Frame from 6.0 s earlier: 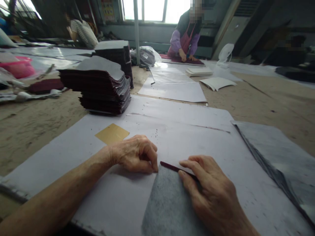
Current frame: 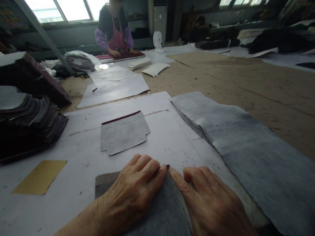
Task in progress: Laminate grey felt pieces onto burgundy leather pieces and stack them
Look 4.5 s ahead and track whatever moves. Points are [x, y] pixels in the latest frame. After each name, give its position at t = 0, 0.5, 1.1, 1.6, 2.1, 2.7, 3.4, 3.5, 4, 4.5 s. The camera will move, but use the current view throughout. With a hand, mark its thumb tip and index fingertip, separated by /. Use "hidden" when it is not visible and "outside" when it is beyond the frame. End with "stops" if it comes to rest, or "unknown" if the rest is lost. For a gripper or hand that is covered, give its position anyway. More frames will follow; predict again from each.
grey felt-backed burgundy leather piece: [148, 211] [150, 215] [144, 220] [141, 221] [133, 221] [127, 211] [119, 214] [119, 215] [119, 213] [117, 217]
left hand: [159, 179]/[170, 169] [163, 180]/[171, 172] [140, 179]/[154, 171] [144, 181]/[155, 173] [120, 177]/[138, 174] [114, 182]/[131, 174] [104, 184]/[119, 177] [100, 183]/[116, 178] [83, 190]/[105, 185] [90, 223]/[104, 202]
right hand: [192, 189]/[172, 172] [188, 184]/[171, 170] [180, 191]/[163, 179] [195, 163]/[180, 160] [165, 183]/[151, 169] [144, 186]/[136, 173] [127, 183]/[122, 181] [126, 184]/[120, 187] [132, 184]/[112, 174] [135, 181]/[106, 175]

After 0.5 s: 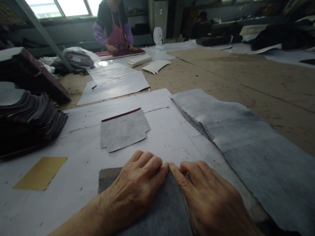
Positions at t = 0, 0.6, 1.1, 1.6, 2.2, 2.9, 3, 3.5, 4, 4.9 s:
grey felt-backed burgundy leather piece: [150, 210] [144, 215] [141, 216] [133, 215] [128, 206] [119, 209] [119, 210] [119, 207] [117, 212] [114, 205]
left hand: [163, 176]/[172, 168] [140, 175]/[154, 167] [144, 177]/[155, 169] [120, 173]/[138, 170] [114, 177]/[131, 170] [104, 180]/[119, 173] [100, 179]/[116, 173] [84, 186]/[105, 181] [90, 217]/[104, 198] [89, 195]/[97, 174]
right hand: [188, 180]/[171, 166] [180, 187]/[163, 175] [196, 159]/[180, 156] [165, 178]/[151, 166] [144, 182]/[136, 169] [127, 179]/[122, 177] [126, 180]/[120, 183] [132, 180]/[112, 170] [135, 177]/[106, 171] [141, 173]/[135, 179]

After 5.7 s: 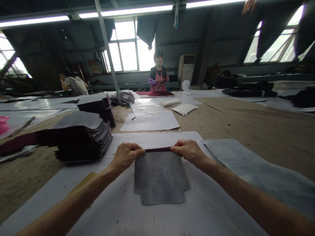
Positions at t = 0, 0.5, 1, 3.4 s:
grey felt-backed burgundy leather piece: [160, 176] [159, 168] [160, 169] [157, 166]
left hand: [145, 151]/[144, 155] [144, 149]/[144, 151] [143, 148]/[142, 150] [190, 191]/[187, 183]
right hand: [171, 147]/[174, 151] [169, 145]/[171, 145] [168, 146]/[170, 144] unknown

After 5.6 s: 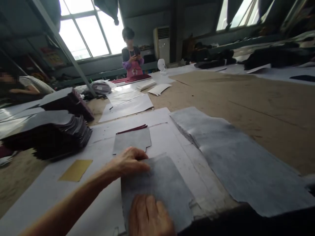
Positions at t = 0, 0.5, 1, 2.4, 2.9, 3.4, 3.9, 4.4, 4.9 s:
grey felt-backed burgundy leather piece: [155, 195] [147, 199] [142, 193] [147, 193] [147, 194] [145, 196] [141, 194] [140, 197] [134, 196]
left hand: [150, 167]/[149, 167] [149, 171]/[149, 165] [157, 164]/[154, 159] [158, 170]/[166, 166] [158, 169]/[165, 167] [140, 168]/[151, 164] [141, 169]/[150, 167] [142, 171]/[149, 169] [124, 171]/[135, 170]

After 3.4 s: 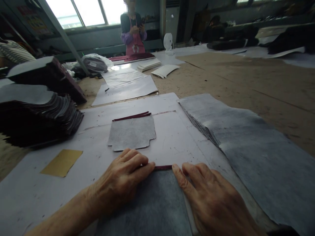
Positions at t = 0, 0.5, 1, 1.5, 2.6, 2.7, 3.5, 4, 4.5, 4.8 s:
grey felt-backed burgundy leather piece: [150, 208] [145, 205] [143, 210] [135, 207] [128, 194] [127, 192] [125, 201] [122, 192] [125, 181] [129, 155]
left hand: [143, 169]/[158, 165] [144, 169]/[156, 167] [145, 172]/[154, 169] [122, 171]/[136, 170] [107, 173]/[121, 167] [103, 171]/[118, 166] [100, 203]/[114, 190] [102, 183]/[113, 171] unknown
right hand: [195, 186]/[174, 168] [190, 183]/[167, 170] [167, 174]/[154, 168] [159, 175]/[145, 165] [130, 174]/[124, 178] [129, 175]/[121, 177] [131, 167]/[111, 164] [142, 171]/[138, 176] [140, 162]/[137, 168] [142, 121]/[144, 126]

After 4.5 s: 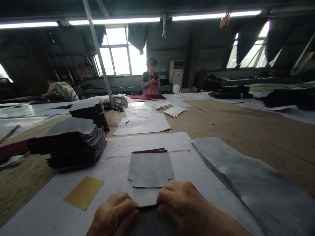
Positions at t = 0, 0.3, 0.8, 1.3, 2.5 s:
grey felt-backed burgundy leather piece: [151, 169] [151, 169] [151, 154] [150, 147] [152, 152]
grey felt-backed burgundy leather piece: [150, 226] [150, 194] [150, 180] [152, 174] [153, 176]
right hand: [164, 204]/[161, 211] [163, 159]/[162, 164] [159, 153]/[162, 151] [159, 144]/[160, 146] [160, 149]/[161, 146]

